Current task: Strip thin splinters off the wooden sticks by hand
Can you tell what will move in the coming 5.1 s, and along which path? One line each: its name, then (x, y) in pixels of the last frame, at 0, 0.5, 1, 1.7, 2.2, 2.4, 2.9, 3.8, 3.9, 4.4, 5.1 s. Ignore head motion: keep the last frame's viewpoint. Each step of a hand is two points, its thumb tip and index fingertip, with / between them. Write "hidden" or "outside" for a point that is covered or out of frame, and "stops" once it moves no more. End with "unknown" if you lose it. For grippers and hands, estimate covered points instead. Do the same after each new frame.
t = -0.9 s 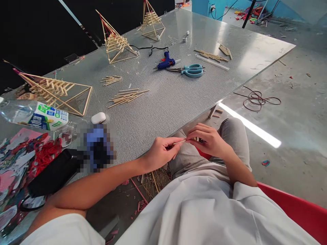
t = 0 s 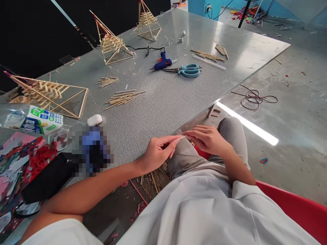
thin wooden stick: (180, 137) (182, 141) (185, 140) (184, 144) (185, 148) (186, 146) (187, 143) (184, 143) (184, 144) (178, 142) (179, 144)
left hand: (179, 140)/(184, 138) (177, 146)/(185, 142) (176, 147)/(186, 142) (178, 147)/(186, 144) (181, 150)/(187, 149) (180, 150)/(189, 147) (178, 148)/(189, 145) (184, 145)/(182, 154) (184, 146)/(182, 155) (184, 145)/(187, 151) (184, 146)/(184, 155)
right hand: (188, 139)/(182, 136) (189, 141)/(184, 142) (190, 139)/(187, 145) (191, 143)/(187, 144) (191, 146)/(189, 149) (191, 139)/(189, 142) (194, 145)/(191, 144) (189, 143)/(184, 145) (187, 144)/(184, 146) (185, 139)/(184, 142) (186, 145)/(181, 146)

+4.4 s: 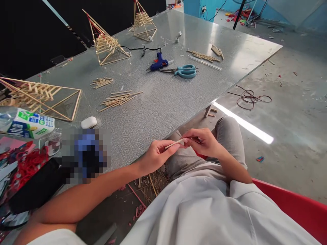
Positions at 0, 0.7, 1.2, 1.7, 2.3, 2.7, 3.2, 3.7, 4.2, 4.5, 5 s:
left hand: (181, 146)/(185, 152) (182, 147)/(182, 156) (179, 141)/(179, 155) (178, 140)/(179, 155) (178, 145)/(171, 158) (177, 143)/(169, 156) (176, 143)/(169, 156) (176, 144)/(169, 156) (177, 148)/(169, 157) (177, 148)/(169, 157) (176, 148)/(176, 157)
right hand: (182, 141)/(181, 143) (184, 146)/(179, 147) (182, 142)/(179, 143) (182, 141)/(181, 137) (182, 143)/(176, 145) (186, 137)/(184, 138) (183, 144)/(177, 143) (190, 134)/(183, 133) (183, 145)/(179, 145) (182, 145)/(178, 146) (197, 128)/(187, 123)

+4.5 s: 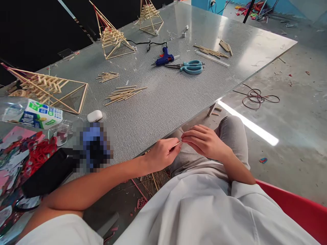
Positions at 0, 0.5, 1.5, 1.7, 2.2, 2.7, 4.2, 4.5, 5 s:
thin wooden stick: (178, 143) (179, 142) (181, 140) (182, 141) (181, 138) (181, 138) (183, 145) (186, 142) (185, 139)
left hand: (180, 144)/(172, 153) (180, 144)/(179, 153) (179, 142)/(178, 153) (179, 144)/(179, 152) (178, 142)/(175, 152) (179, 142)/(178, 152) (186, 146)/(176, 161) (184, 145)/(177, 159) (178, 139)/(177, 152)
right hand: (186, 142)/(182, 143) (201, 126)/(191, 120) (184, 140)/(187, 139) (182, 142)/(186, 148) (190, 131)/(187, 134) (180, 141)/(183, 145) (183, 148)/(183, 147) (185, 147)/(189, 143) (190, 141)/(196, 142)

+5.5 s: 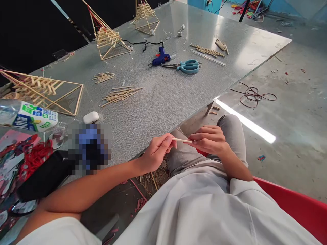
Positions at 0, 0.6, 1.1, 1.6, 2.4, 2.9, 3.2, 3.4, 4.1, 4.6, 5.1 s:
thin wooden stick: (183, 140) (180, 136) (180, 138) (179, 139) (178, 138) (165, 112) (121, 87) (117, 87) hidden hidden hidden
thin wooden stick: hidden hidden hidden hidden hidden hidden hidden hidden hidden (109, 73) (118, 66)
left hand: (174, 136)/(174, 150) (174, 137)/(178, 143) (176, 141)/(183, 141) (176, 143)/(182, 142) (178, 140)/(183, 141) (156, 116)/(161, 114) (118, 86)/(119, 86) (114, 84)/(115, 86) (111, 80)/(106, 75) (115, 77)/(110, 72) (115, 63)/(122, 70)
right hand: (186, 144)/(194, 147) (190, 137)/(188, 136) (185, 140)/(183, 139) (185, 141)/(180, 141) (184, 140)/(179, 141) (201, 129)/(203, 133) (208, 122)/(201, 130) (213, 120)/(203, 129) (203, 122)/(198, 122) (197, 123)/(193, 124) unknown

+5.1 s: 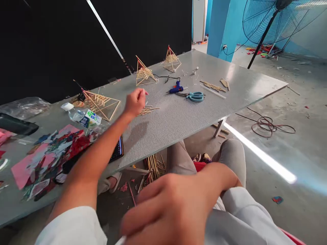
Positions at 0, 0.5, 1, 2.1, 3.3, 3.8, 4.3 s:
thin wooden stick: (146, 94) (169, 128) (178, 143) (177, 142) (177, 149) (174, 151) (171, 162)
left hand: (145, 92)/(147, 96) (172, 129)/(175, 133) (179, 147)/(181, 151) (176, 144)/(170, 152) (178, 150)/(172, 157) (175, 152)/(168, 159) (177, 164)/(169, 166)

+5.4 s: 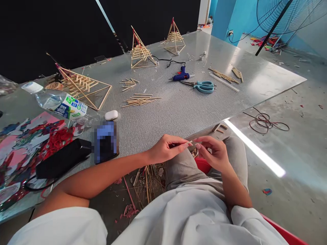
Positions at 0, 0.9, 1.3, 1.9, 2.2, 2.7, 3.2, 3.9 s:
thin wooden stick: (188, 142) (185, 138) (183, 133) (189, 139) (193, 139) (192, 139) (194, 140) (188, 133)
left hand: (188, 146)/(191, 149) (188, 141)/(188, 140) (186, 137)/(187, 135) (189, 145)/(188, 152) (190, 145)/(186, 154) (191, 146)/(178, 154) (192, 150)/(178, 154) (188, 140)/(186, 145)
right hand: (196, 146)/(193, 143) (198, 140)/(197, 140) (194, 140)/(195, 143) (192, 145)/(185, 141) (192, 146)/(186, 143) (192, 146)/(185, 142) (193, 146)/(187, 144) (208, 141)/(207, 136)

